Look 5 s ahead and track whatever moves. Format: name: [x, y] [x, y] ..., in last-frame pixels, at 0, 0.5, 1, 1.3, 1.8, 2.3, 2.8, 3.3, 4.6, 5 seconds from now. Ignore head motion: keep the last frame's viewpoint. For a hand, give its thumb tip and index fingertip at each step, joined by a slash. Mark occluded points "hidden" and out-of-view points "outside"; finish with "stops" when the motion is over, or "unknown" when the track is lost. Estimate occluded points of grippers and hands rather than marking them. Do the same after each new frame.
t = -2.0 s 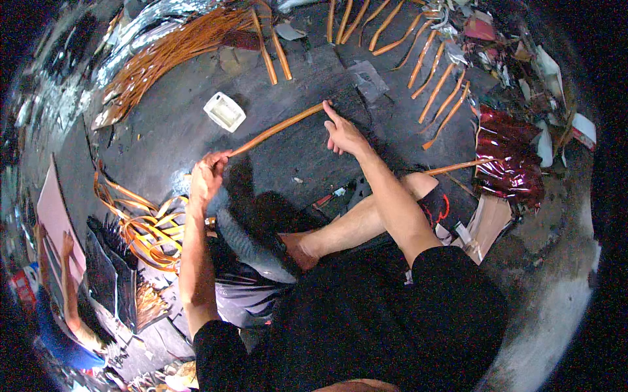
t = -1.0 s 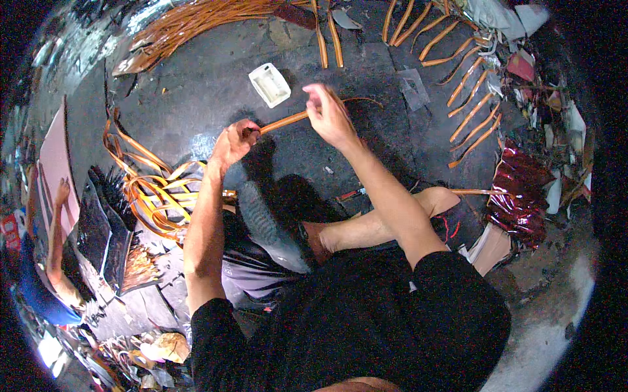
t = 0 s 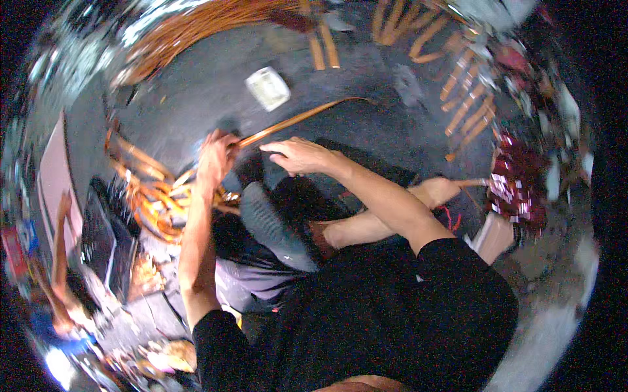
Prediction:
long orange strip: [299, 118] [385, 120] [533, 167] [488, 158] [468, 166] stops
long orange strip: hidden hidden hidden hidden hidden [155, 166] [170, 156] [240, 174] [317, 108] [319, 107]
left hand: [233, 146]/[237, 137] [324, 113]/[327, 111] [557, 141]/[553, 133] [462, 166]/[460, 161] [405, 105]/[404, 98] [141, 153]/[137, 150] [178, 159]/[175, 160] [225, 181]/[225, 180] [279, 128]/[281, 121] [268, 133]/[270, 128]
right hand: [277, 158]/[267, 150] [332, 161]/[330, 150] [309, 144]/[312, 137] [305, 154]/[306, 145] [320, 156]/[318, 143] [342, 162]/[339, 144] [325, 160]/[318, 143] [265, 158]/[246, 147] [334, 92]/[333, 83] [328, 121]/[325, 102]

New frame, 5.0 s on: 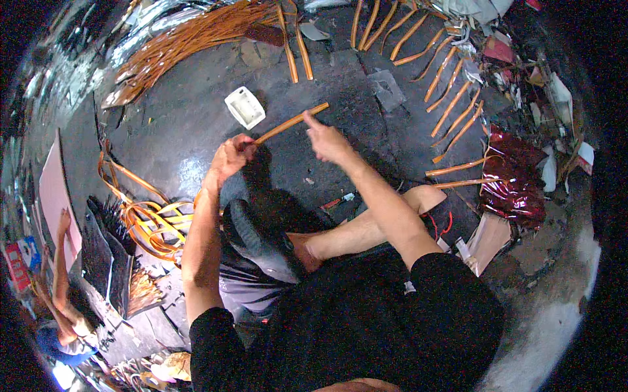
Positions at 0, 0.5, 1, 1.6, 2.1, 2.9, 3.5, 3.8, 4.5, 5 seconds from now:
long orange strip: [294, 121] [306, 112] [258, 131] [302, 105] [285, 119] [287, 107] [306, 110] [472, 75] [465, 148] [465, 148]
left hand: [247, 151]/[249, 145] [247, 150]/[250, 146] [248, 137]/[248, 132] [258, 137]/[260, 130] [224, 159]/[227, 155] [214, 162]/[212, 161] [247, 148]/[243, 143] [491, 63]/[481, 58] [432, 150]/[428, 144] [247, 132]/[249, 125]
right hand: [305, 134]/[301, 115] [252, 136]/[254, 109] [238, 127]/[241, 96] [314, 124]/[313, 103] [267, 153]/[260, 130] [293, 161]/[288, 149] [296, 158]/[299, 151] [295, 149]/[300, 143] [292, 155]/[292, 143] [313, 170]/[309, 152]

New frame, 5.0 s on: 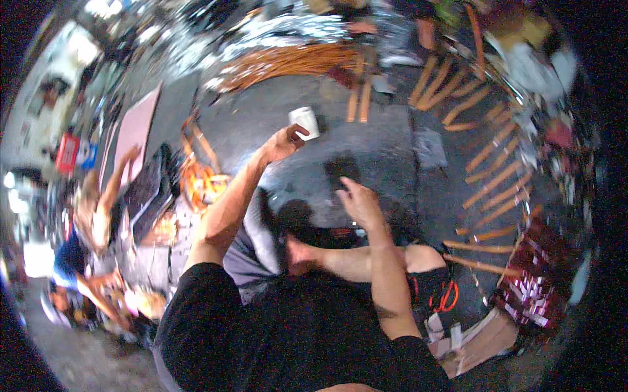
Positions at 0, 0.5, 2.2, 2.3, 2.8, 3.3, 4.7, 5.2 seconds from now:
long orange strip: hidden [206, 149] [300, 154] [312, 150] [325, 145] [318, 148] [308, 152] [329, 146]
left hand: [299, 146]/[303, 142] [222, 162]/[215, 163] [279, 165]/[290, 160] [276, 164]/[289, 158] [277, 160]/[284, 156] [273, 163]/[277, 163] [245, 160]/[249, 159] [266, 164]/[267, 162]
right hand: [337, 193]/[340, 179] [350, 192]/[350, 181] [300, 141]/[314, 136] [329, 132]/[334, 129] [368, 162]/[375, 146] [285, 167]/[287, 153] [264, 179]/[251, 164] [341, 191]/[342, 181]

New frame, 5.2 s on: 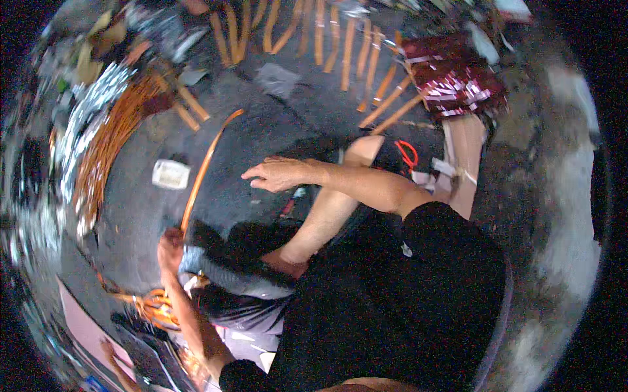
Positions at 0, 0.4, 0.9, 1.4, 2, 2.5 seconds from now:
long orange strip: [204, 167] [262, 95] [482, 91] [450, 142] [434, 160] [434, 160]
left hand: [179, 235]/[178, 233] [206, 116]/[210, 111] [484, 90]/[485, 89] [413, 151]/[406, 146] [158, 224]/[156, 220] [134, 289]/[133, 295]
right hand: [253, 187]/[244, 179] [238, 188]/[236, 180] [225, 184]/[224, 179] [234, 202]/[229, 194] [258, 181]/[246, 169] [261, 168]/[253, 162]

